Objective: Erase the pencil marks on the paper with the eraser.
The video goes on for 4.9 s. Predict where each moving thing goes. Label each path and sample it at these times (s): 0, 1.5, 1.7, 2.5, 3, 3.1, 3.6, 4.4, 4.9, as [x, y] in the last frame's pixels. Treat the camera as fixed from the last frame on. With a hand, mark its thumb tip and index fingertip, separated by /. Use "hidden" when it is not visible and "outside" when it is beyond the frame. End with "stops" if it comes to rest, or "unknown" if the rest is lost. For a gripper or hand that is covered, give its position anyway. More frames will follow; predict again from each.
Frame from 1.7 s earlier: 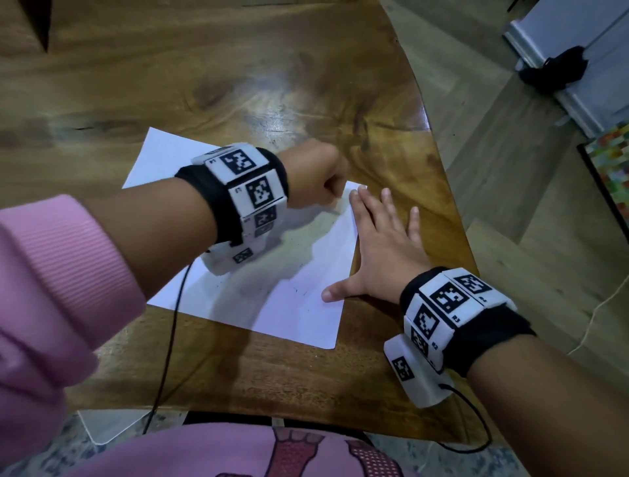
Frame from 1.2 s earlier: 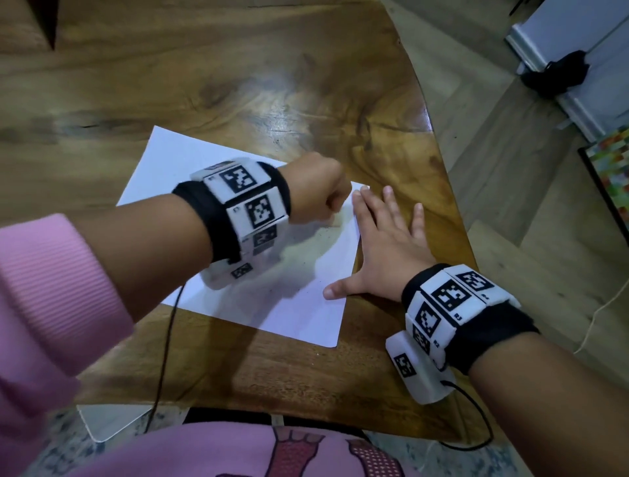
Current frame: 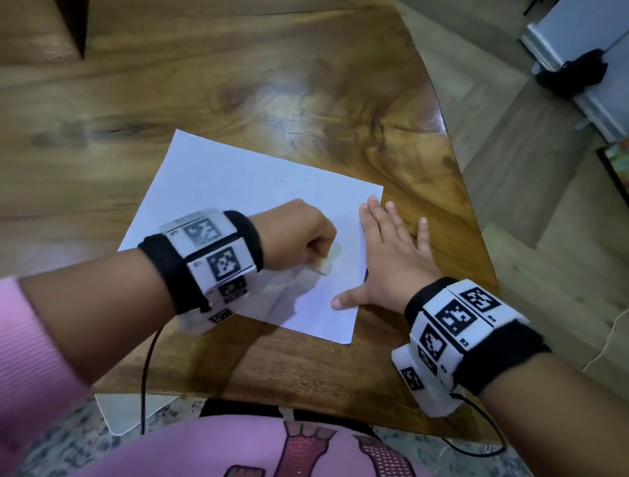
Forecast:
white sheet of paper: [260, 232] [260, 232] [260, 232] [260, 232] [260, 232] [260, 232] [260, 232] [260, 232] [255, 263]
small white eraser: [321, 266] [326, 287] [315, 285] [319, 285] [322, 261] [322, 268] [282, 306] [264, 301] [272, 293]
left hand: [319, 256]/[319, 254] [323, 278]/[323, 283] [306, 277]/[311, 282] [313, 277]/[315, 281] [316, 258]/[320, 262] [313, 257]/[316, 263] [283, 299]/[280, 300] [257, 290]/[259, 298] [270, 286]/[268, 289]

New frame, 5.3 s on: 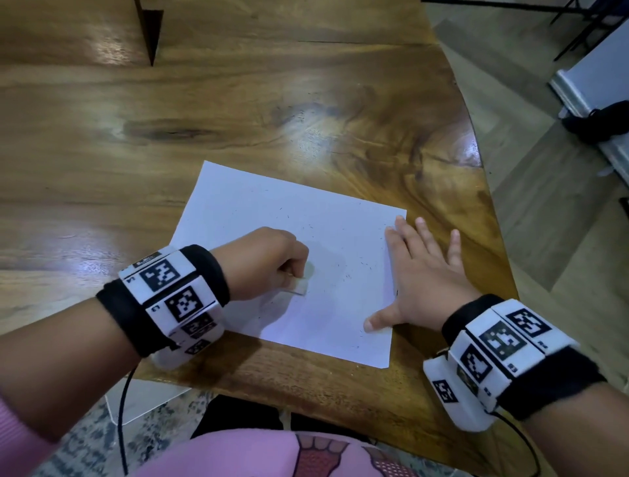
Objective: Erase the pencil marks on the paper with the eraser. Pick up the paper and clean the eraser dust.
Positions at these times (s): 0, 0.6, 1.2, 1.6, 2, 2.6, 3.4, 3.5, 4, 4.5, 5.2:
small white eraser: [297, 285] [325, 216] [312, 208] [330, 204] [333, 214] [324, 248] [307, 249] [316, 230] [288, 157] stops
left hand: [302, 283]/[295, 279] [324, 214]/[327, 210] [308, 209]/[312, 208] [329, 201]/[332, 199] [330, 213]/[333, 211] [326, 240]/[328, 239] [310, 239]/[316, 238] [314, 224]/[319, 226] [293, 154]/[296, 149] [209, 207]/[176, 185] [217, 230]/[178, 218]
right hand: [355, 325]/[387, 222] [327, 289]/[353, 201] [327, 288]/[353, 201] [327, 289]/[353, 200] [326, 288]/[353, 199] [325, 288]/[356, 197] [326, 289]/[355, 198] [325, 289]/[355, 198] [325, 289]/[354, 198] [342, 251]/[364, 195] [363, 241]/[388, 209]

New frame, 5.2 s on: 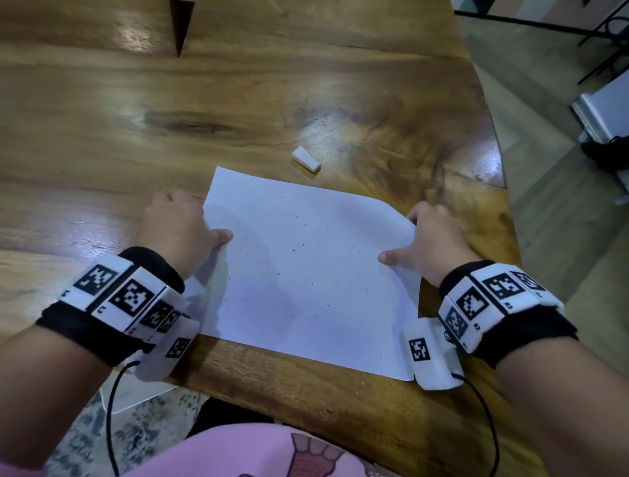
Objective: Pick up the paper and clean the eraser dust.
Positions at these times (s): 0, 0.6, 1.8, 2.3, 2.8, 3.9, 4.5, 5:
white sheet of paper: [307, 272] [309, 271] [42, 432] outside [93, 471] [100, 435] [106, 440] [109, 438]
left hand: [230, 229]/[191, 213] [214, 222]/[202, 217] outside unknown
right hand: [377, 254]/[405, 223] [406, 242]/[406, 238] [129, 347]/[112, 339] [68, 397]/[61, 391] [134, 390]/[128, 381] [119, 428]/[120, 410] [135, 388]/[145, 365] [84, 428]/[79, 401]

